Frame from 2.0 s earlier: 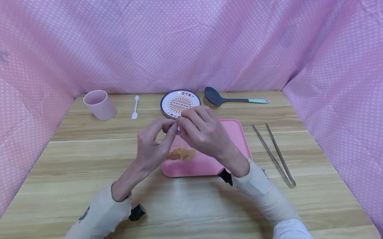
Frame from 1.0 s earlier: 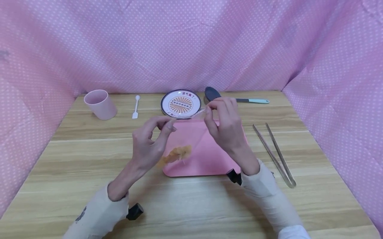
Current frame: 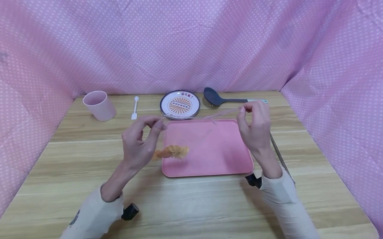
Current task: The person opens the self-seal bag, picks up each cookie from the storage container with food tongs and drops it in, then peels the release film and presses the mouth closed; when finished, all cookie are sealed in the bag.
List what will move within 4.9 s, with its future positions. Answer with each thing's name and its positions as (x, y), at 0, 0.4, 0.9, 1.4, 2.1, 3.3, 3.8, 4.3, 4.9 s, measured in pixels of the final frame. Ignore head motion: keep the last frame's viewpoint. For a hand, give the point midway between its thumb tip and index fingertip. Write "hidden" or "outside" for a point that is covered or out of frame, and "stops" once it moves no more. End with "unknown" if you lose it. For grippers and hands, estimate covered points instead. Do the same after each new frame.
thin translucent release film strip: (224, 113) (230, 114) (237, 115) hidden hidden hidden hidden hidden hidden
left hand: (159, 122) (157, 120) (154, 120) (151, 119) (153, 120) (156, 120) stops
right hand: (243, 107) (253, 108) (263, 110) (267, 111) (258, 125) (252, 133) (251, 130) (255, 126) (259, 121)

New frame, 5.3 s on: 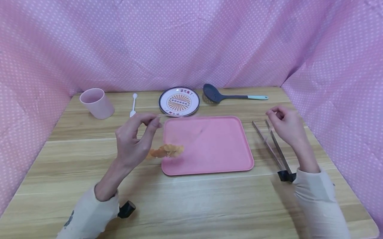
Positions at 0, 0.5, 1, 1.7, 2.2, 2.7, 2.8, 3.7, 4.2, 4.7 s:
clear self-seal bag with cookies: (171, 140) (171, 140) (172, 140) (178, 141) (178, 141) (186, 139) (187, 140) (191, 143) (190, 144) (191, 140)
left hand: (155, 120) (156, 119) (157, 119) (163, 121) (156, 119) (153, 116) (153, 116) (154, 124) (154, 125) (159, 123)
right hand: (269, 113) (277, 107) (270, 108) (206, 135) (208, 134) (216, 127) (217, 126) (224, 127) (224, 134) (221, 132)

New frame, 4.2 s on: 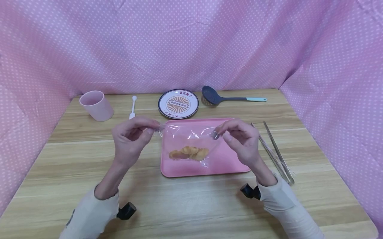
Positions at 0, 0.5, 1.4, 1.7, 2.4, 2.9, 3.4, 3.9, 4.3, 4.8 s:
clear self-seal bag with cookies: (189, 145) (189, 141) (189, 140) (183, 139) (184, 145) (186, 144) (185, 143) (179, 141) stops
left hand: (153, 126) (157, 125) (160, 120) (166, 119) (180, 126) (181, 124) (178, 129) (167, 124) (163, 124) (160, 124)
right hand: (221, 134) (219, 133) (222, 123) (216, 122) (187, 132) (188, 136) (188, 135) (199, 134) (205, 136) (209, 137)

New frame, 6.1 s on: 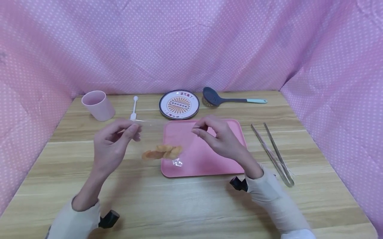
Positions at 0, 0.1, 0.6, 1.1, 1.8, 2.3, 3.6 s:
clear self-seal bag with cookies: (164, 143) (159, 143) (142, 147) (137, 157) (137, 151) stops
left hand: (134, 128) (130, 128) (112, 134) (105, 143) (112, 131) (117, 129) (115, 125)
right hand: (193, 133) (189, 134) (170, 139) (160, 145) (155, 131) (155, 129) (160, 128)

